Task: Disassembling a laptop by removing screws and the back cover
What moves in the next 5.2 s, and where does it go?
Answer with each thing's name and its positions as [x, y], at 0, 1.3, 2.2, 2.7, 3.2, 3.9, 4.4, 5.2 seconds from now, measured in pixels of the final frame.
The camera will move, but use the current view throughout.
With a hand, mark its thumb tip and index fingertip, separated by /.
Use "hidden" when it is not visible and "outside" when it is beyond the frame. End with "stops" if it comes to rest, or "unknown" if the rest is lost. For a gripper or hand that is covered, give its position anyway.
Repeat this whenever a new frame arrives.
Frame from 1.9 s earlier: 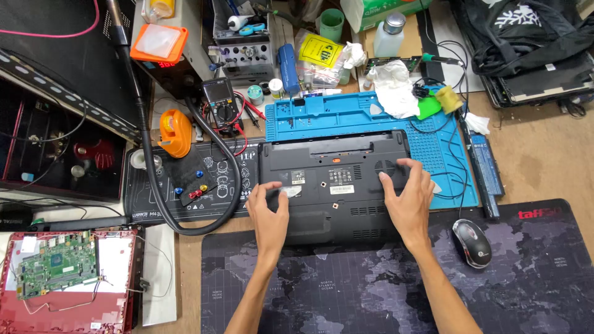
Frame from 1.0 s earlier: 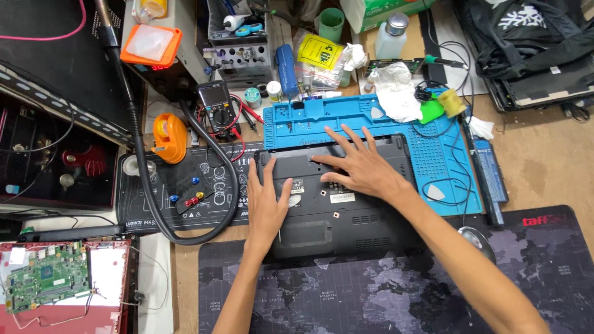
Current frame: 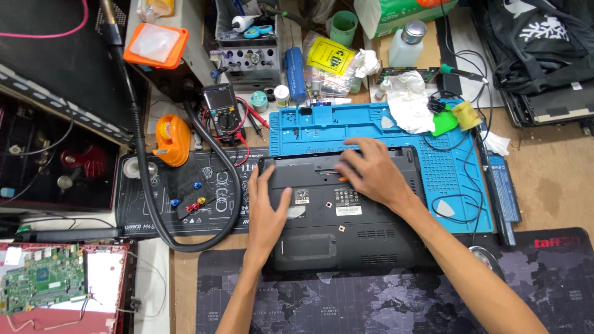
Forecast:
dark-handled screwdriver: hidden [214, 78] [359, 161] [366, 160] [366, 161] [370, 156] [345, 169] [351, 174]
left hand: [289, 191]/[274, 165] [263, 157]/[268, 145] [265, 157]/[275, 149] [330, 129]/[331, 117] [329, 122]/[331, 124] [331, 102]/[328, 104] [325, 124]/[324, 127] [326, 137]/[324, 135]
right hand: [337, 167]/[342, 163] [224, 101]/[205, 73] [363, 184]/[363, 205] [372, 184]/[371, 205] [371, 184]/[371, 206] [372, 183]/[372, 203] [355, 193]/[363, 208] [362, 189]/[353, 192]

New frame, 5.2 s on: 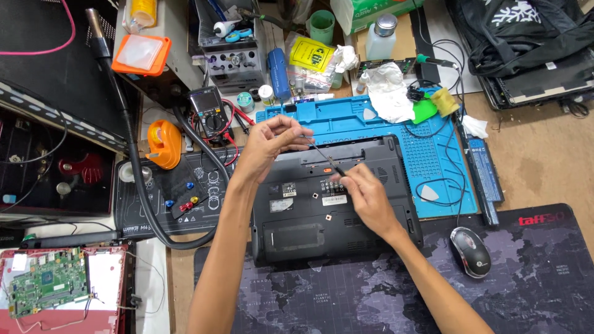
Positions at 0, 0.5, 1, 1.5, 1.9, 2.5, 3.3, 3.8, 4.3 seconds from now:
dark-handled screwdriver: [332, 164] [353, 133] [320, 180] [311, 184] [319, 186] [314, 192] [382, 150] stops
left hand: [302, 129]/[302, 127] [289, 188]/[285, 172] [289, 187]/[287, 172] [288, 187]/[287, 172] [289, 186]/[286, 172] [289, 186]/[287, 172] [292, 184]/[290, 170] [348, 118]/[350, 111] [357, 109]/[356, 108]
right hand: [344, 178]/[336, 182] [375, 141]/[385, 104] [322, 178]/[328, 169] [315, 183]/[315, 174] [314, 187]/[325, 179] [305, 197]/[315, 194] [385, 177]/[380, 192] [383, 184]/[379, 200] [383, 183]/[379, 200]

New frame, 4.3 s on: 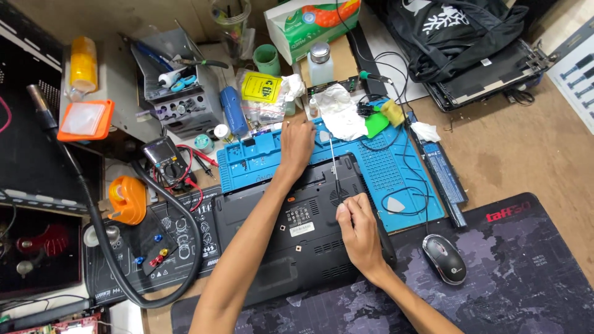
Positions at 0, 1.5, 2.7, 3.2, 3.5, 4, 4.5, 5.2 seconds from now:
dark-handled screwdriver: [336, 176] [317, 189] [275, 164] [199, 177] [195, 184] [194, 181] [191, 184] [197, 185]
left hand: [314, 132]/[313, 131] [291, 139]/[292, 141] [204, 202]/[210, 190] stops
right hand: [343, 206]/[342, 222] [326, 213]/[329, 222] [290, 173]/[293, 163] [204, 175]/[197, 156] [199, 181]/[186, 165] [196, 179]/[186, 166] [189, 189]/[180, 176] [201, 185]/[187, 175]

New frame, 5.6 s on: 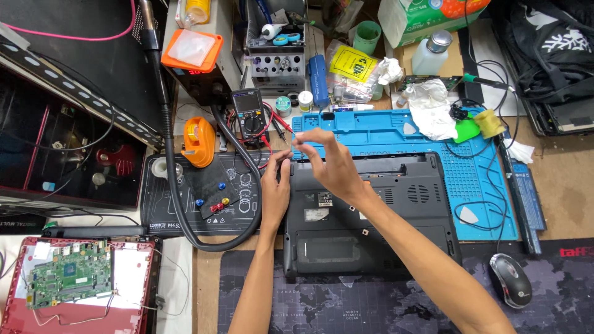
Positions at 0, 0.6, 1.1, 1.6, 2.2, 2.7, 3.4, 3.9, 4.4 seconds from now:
dark-handled screwdriver: [301, 146] [303, 145] [356, 175] [409, 165] [409, 150] [410, 148] [394, 153] [372, 157] [378, 175]
left hand: [286, 160]/[291, 150] [286, 160]/[292, 151] [286, 160]/[292, 151] [291, 159]/[299, 153] [289, 161]/[300, 155] [322, 147]/[328, 143] [417, 92]/[417, 87] [390, 113]/[387, 113] [320, 185]/[321, 185]
right hand: [299, 147]/[297, 136] [303, 142]/[298, 135] [358, 156]/[352, 144] [412, 173]/[398, 178] [414, 157]/[401, 160] [414, 157]/[402, 159] [389, 173]/[375, 181] [375, 181]/[374, 177] [395, 170]/[401, 168]

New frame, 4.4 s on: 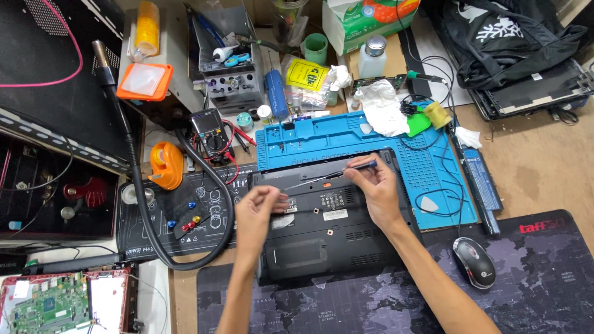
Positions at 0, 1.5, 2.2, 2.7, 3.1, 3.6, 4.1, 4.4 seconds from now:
dark-handled screwdriver: [330, 175] [309, 185] [336, 144] [330, 139] [328, 139] [322, 140] stops
left hand: [276, 192]/[279, 192] [280, 198]/[289, 199] [297, 167]/[303, 162] [311, 168]/[316, 160] stops
right hand: [345, 169]/[352, 166] [311, 185]/[319, 175] [343, 139]/[359, 119] [334, 135]/[339, 119] [327, 134]/[337, 121] [321, 133]/[322, 121] [321, 131]/[322, 121] [323, 135]/[326, 126]

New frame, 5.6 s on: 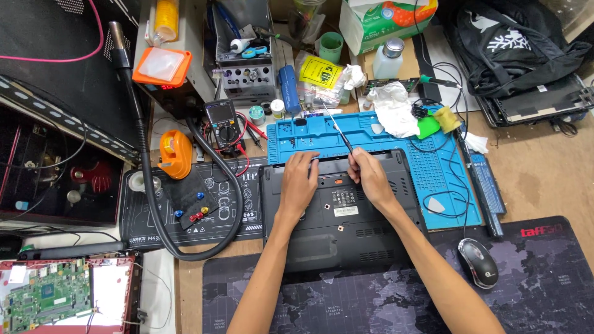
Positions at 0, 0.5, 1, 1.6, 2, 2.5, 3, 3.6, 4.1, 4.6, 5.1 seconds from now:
black laptop: [342, 212] [342, 212] [342, 212] [342, 212] [341, 213] [341, 212] [315, 203] [329, 221] [348, 210] [350, 217] [349, 216]
dark-handled screwdriver: [343, 138] [340, 143] [346, 143] [329, 146] [314, 146] [305, 143] [349, 130] [382, 227] [386, 235] [378, 247] [364, 251]
left hand: [316, 160]/[321, 154] [322, 166]/[323, 157] [328, 167]/[323, 157] [345, 264]/[356, 255] [342, 275]/[349, 276] [342, 272]/[358, 272] [275, 237]/[270, 221] [307, 164]/[298, 160] [348, 157]/[331, 156] [330, 156]/[329, 161] [305, 150]/[309, 154]
right hand: [357, 151]/[352, 167] [354, 162]/[350, 180] [356, 162]/[350, 178] [339, 164]/[339, 177] [322, 160]/[334, 168] [321, 158]/[331, 166] [359, 145]/[367, 165] [393, 257]/[390, 277] [394, 264]/[383, 269] [391, 270]/[374, 263] [383, 278]/[379, 267]

